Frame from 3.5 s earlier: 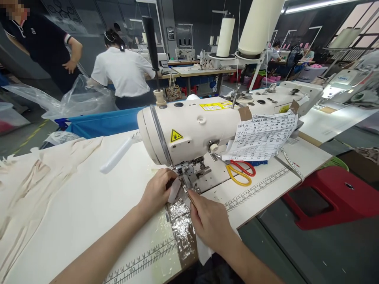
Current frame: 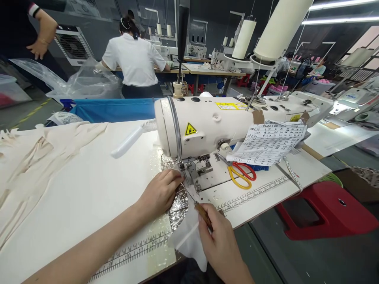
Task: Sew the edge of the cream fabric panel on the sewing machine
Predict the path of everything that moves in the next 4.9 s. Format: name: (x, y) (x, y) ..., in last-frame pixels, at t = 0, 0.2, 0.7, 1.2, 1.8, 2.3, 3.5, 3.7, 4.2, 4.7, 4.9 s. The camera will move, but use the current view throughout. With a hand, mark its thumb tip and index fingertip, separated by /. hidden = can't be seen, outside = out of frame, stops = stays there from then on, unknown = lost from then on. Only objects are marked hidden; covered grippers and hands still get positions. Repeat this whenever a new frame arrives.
cream-white fabric panel: (189, 234) (187, 230) (184, 222) (172, 225) (180, 202) stops
wooden-handled awl: (200, 208) (197, 203) (194, 197) (170, 212) (192, 189) (189, 184) stops
left hand: (174, 182)/(184, 179) (174, 183)/(184, 179) (175, 183)/(184, 177) (179, 176)/(181, 180) (180, 171)/(178, 175) (179, 170)/(178, 174) (179, 171)/(178, 173) (179, 172)/(178, 173) (180, 171)/(176, 175) (179, 171)/(175, 175) (177, 171)/(178, 175)
right hand: (204, 216)/(195, 212) (202, 211)/(193, 206) (198, 204)/(190, 200) (177, 223)/(166, 213) (197, 197)/(192, 186) (195, 195)/(189, 184) stops

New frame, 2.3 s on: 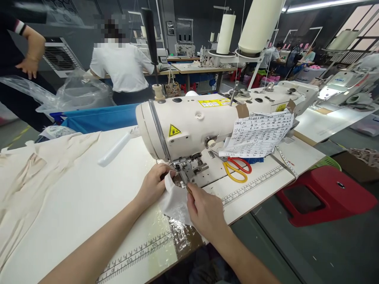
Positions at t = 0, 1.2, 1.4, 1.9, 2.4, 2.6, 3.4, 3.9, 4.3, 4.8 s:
cream-white fabric panel: (175, 203) (175, 200) (176, 203) (175, 203) (175, 202) (175, 202) (190, 230) (190, 229) (192, 225) (191, 223)
wooden-handled awl: (185, 185) (185, 186) (184, 186) (184, 184) (185, 184) (184, 183) (209, 228) (205, 222) (202, 214) (195, 208)
left hand: (174, 172)/(174, 176) (174, 173)/(174, 175) (175, 173)/(174, 175) (175, 172)/(172, 176) (174, 172)/(171, 177) (172, 173)/(174, 176) (176, 191)/(181, 178) (177, 192)/(181, 176) (179, 197)/(183, 179) (180, 202)/(186, 184)
right hand: (191, 194)/(186, 184) (189, 195)/(185, 183) (190, 195)/(185, 183) (189, 194)/(186, 183) (189, 195)/(185, 184) (190, 194)/(186, 183) (216, 237)/(205, 224) (213, 232)/(201, 217) (210, 222)/(198, 210) (204, 214)/(192, 205)

